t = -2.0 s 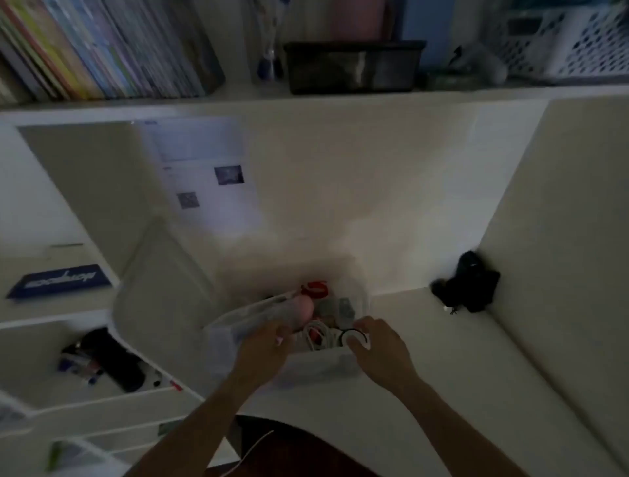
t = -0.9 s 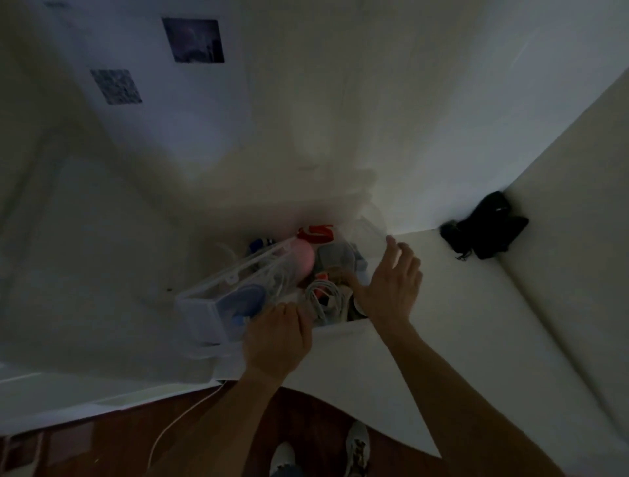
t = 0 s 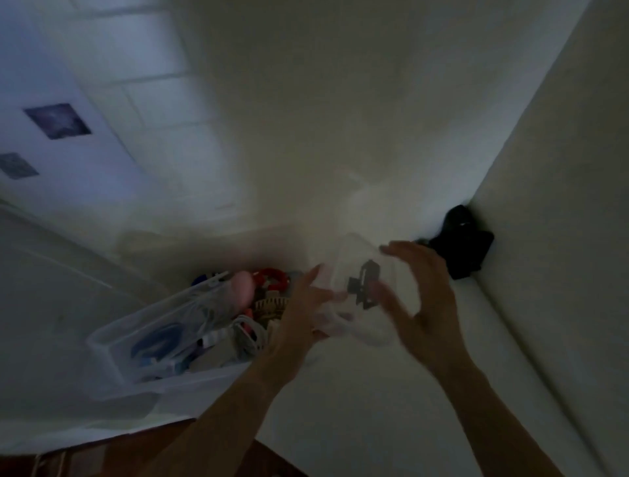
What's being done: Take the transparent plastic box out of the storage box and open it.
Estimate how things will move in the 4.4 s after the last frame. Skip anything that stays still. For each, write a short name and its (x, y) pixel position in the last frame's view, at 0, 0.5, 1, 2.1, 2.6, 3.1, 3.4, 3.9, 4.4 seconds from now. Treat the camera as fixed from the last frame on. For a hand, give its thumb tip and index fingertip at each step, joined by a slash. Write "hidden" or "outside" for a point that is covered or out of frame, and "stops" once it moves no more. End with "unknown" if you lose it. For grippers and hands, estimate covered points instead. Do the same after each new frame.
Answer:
small rectangular clear box with dark item: (360, 288) (395, 322) (346, 300) (340, 288) stops
long clear box with hinged lid: (165, 334) (165, 334) (165, 334) (179, 320) (159, 333) (124, 315) (268, 256) (419, 323) (386, 288)
left hand: (344, 295)/(331, 267) (383, 334)/(370, 321) (351, 320)/(336, 318) (154, 376)/(134, 316) (111, 349)/(120, 340) (99, 342)/(41, 285) (199, 301)/(159, 241) (320, 315)/(312, 295) (321, 315)/(312, 287)
right hand: (371, 283)/(385, 250) (387, 319)/(406, 293) (352, 333)/(356, 295) (176, 320)/(196, 299) (166, 331)/(140, 293) (116, 340)/(110, 282) (271, 288)/(275, 198) (391, 302)/(434, 284) (373, 266)/(394, 275)

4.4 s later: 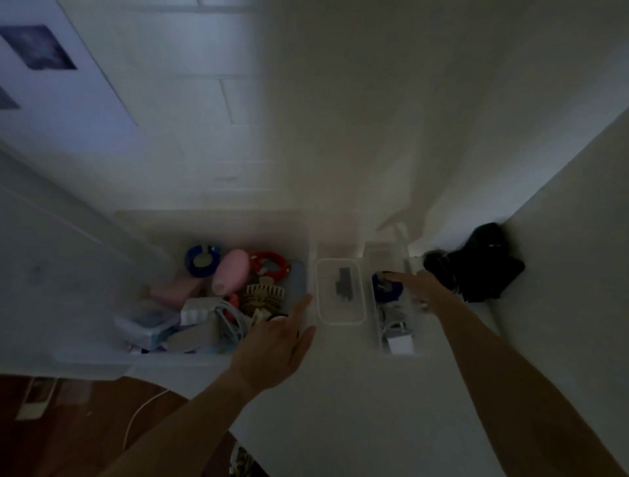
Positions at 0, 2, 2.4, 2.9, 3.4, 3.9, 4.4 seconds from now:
round clear container with green item: hidden (159, 329) (360, 404) (433, 404) (429, 412) (343, 366) hidden
left hand: (312, 323)/(308, 289) (215, 363)/(200, 282) (365, 434)/(367, 347) (438, 443)/(427, 355) (396, 433)/(377, 363) (323, 399)/(325, 372) (243, 355)/(246, 370)
right hand: (382, 275)/(402, 289) (150, 356)/(219, 276) (335, 434)/(354, 338) (462, 399)/(430, 382) (419, 423)/(414, 421) (352, 375)/(365, 374) (278, 337)/(286, 324)

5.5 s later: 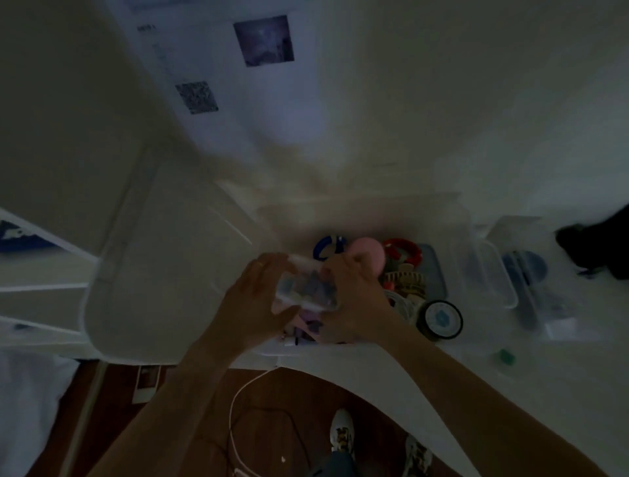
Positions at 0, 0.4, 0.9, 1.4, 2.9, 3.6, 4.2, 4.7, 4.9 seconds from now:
small clear box of colorful clips: (307, 290) (566, 371) (605, 412) (582, 409) (602, 419) (590, 414) (588, 411) (604, 420) (597, 415)
left hand: (301, 308)/(292, 269) (577, 411)/(555, 325) outside/(606, 404) outside/(594, 401) (603, 434)/(589, 385) outside/(581, 392) outside/(594, 406) outside/(582, 397) outside/(568, 376)
right hand: (320, 316)/(327, 278) (593, 418)/(604, 370) outside (608, 444)/(610, 415) outside/(610, 381) (625, 466)/(612, 413) (628, 449)/(618, 427) outside outside

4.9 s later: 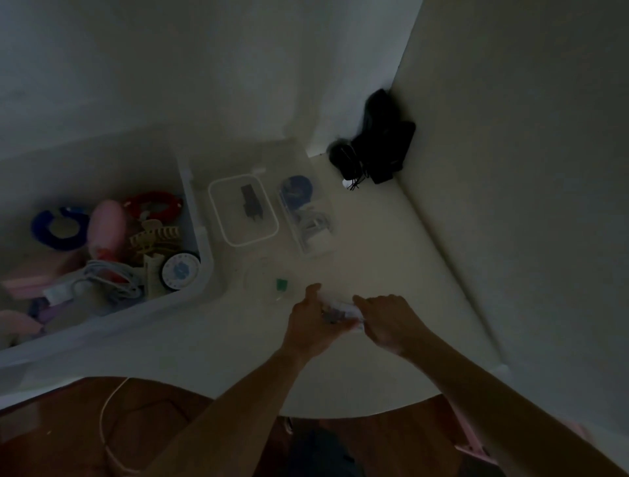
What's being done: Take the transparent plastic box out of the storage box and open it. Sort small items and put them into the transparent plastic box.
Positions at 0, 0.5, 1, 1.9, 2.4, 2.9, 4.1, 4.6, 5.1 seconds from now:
small clear box of colorful clips: (341, 311) (344, 311) (350, 306) (337, 304) (330, 303) stops
patterned card of hair clips: (79, 312) (79, 312) (79, 312) (79, 312) (79, 312) (50, 316) (75, 280) (226, 342) (210, 322)
small clear packet of dark clips: hidden hidden hidden hidden hidden hidden (200, 225) (278, 341) (260, 316)
coiled white charging cable: (110, 280) (110, 280) (110, 280) (110, 280) (90, 274) (96, 285) hidden (112, 286) (112, 286)
left hand: (361, 320)/(322, 285) (358, 315)/(323, 289) (353, 325)/(327, 277) (141, 312)/(137, 313) (31, 304)/(21, 275) (9, 285)/(27, 255) outside/(11, 257) (214, 328)/(214, 352) (193, 325)/(176, 335)
right hand: (363, 326)/(366, 315) (363, 318)/(361, 309) (367, 302)/(357, 286) (230, 289)/(223, 262) (42, 288)/(73, 239) (60, 319)/(85, 275) (204, 237)/(185, 243) (288, 364)/(285, 370) (263, 334)/(271, 343)

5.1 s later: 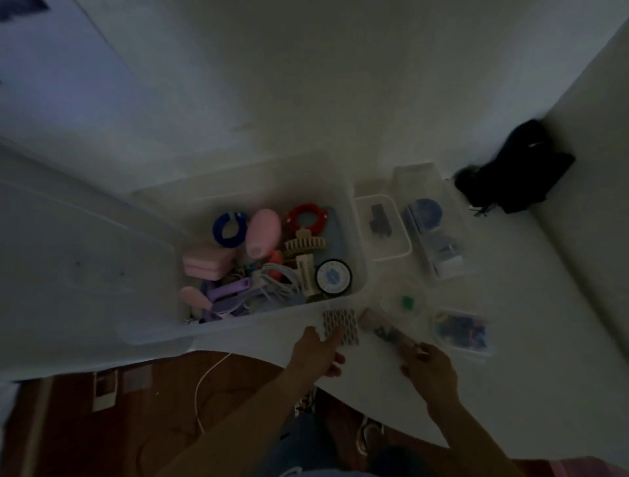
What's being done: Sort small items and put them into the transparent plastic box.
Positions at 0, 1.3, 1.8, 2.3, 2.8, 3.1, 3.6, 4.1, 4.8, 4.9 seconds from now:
long clear box with hinged lid: (431, 222) (431, 222) (428, 212) (448, 229) (447, 232) (447, 231) (427, 203) (424, 218) stops
coiled white charging cable: (278, 280) (357, 250) (407, 238) (431, 178) (430, 204) (430, 200) (425, 204) stops
coiled red cable: (306, 219) (306, 219) (306, 219) (306, 219) (306, 219) (306, 219) (306, 219) (314, 219) (231, 233) (229, 231)
coiled blue cable: (231, 229) (231, 229) (231, 229) (231, 229) (231, 229) (231, 229) (231, 229) (231, 229) (255, 218) (259, 217)
left hand: (346, 328)/(326, 333) (343, 242)/(343, 242) (411, 230)/(397, 240) (431, 181)/(426, 176) (439, 213)/(424, 204) (443, 212)/(429, 209) (295, 211)/(302, 202) (287, 230)/(289, 228) (224, 232)/(225, 228) (221, 227)/(226, 221)
right hand: (401, 349)/(405, 359) (371, 292)/(374, 252) (423, 268)/(460, 226) (507, 228)/(491, 220) (502, 231)/(491, 222) (475, 239)/(482, 220) (414, 235)/(426, 212) (347, 224)/(344, 202) (324, 229)/(331, 209) (325, 232)/(331, 212)

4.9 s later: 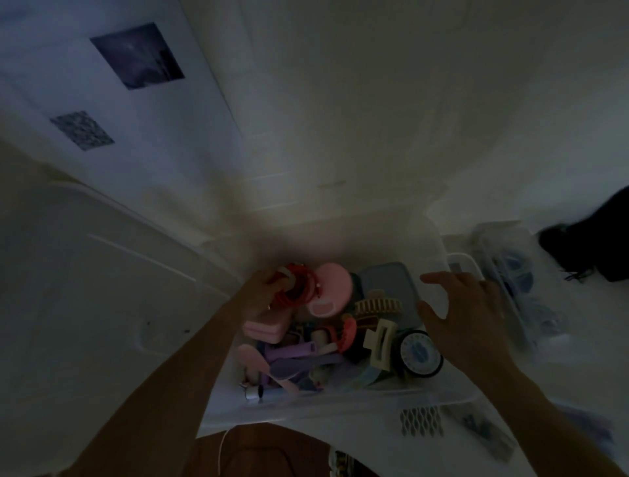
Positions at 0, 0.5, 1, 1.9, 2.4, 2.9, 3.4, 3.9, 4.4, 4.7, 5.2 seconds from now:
long clear box with hinged lid: (523, 285) (523, 285) (540, 275) (550, 306) (550, 301) (550, 306) (554, 297) (548, 294) (540, 282) (552, 273) (511, 280)
coiled red cable: (294, 286) (376, 241) (527, 304) (544, 284) (534, 280) (539, 297) (541, 295) (540, 295) (533, 289) stops
coiled blue cable: (334, 276) (377, 271) (525, 330) (535, 292) (540, 276) (545, 275) (556, 276) (557, 277) (557, 272) hidden hidden
pink rectangular case: (268, 324) (268, 324) (268, 324) (268, 324) (268, 324) (268, 324) (268, 324) (268, 324) (268, 324) (268, 324) (275, 305)
left hand: (288, 283)/(292, 276) (358, 245)/(378, 242) (542, 292)/(557, 279) (565, 283)/(547, 264) (538, 263)/(541, 253) (549, 281)/(539, 257) (575, 295)/(528, 258) (589, 312)/(517, 263) (548, 359)/(515, 322) (454, 340)/(458, 321) (295, 314)/(247, 291)
right hand: (421, 305)/(426, 281) (422, 242)/(415, 221) (556, 316)/(594, 293) outside/(623, 290) outside/(620, 289) outside/(618, 288) (628, 303)/(615, 282) (626, 305)/(614, 285) (564, 334)/(564, 306) (547, 302)/(547, 279) (315, 286)/(341, 267)

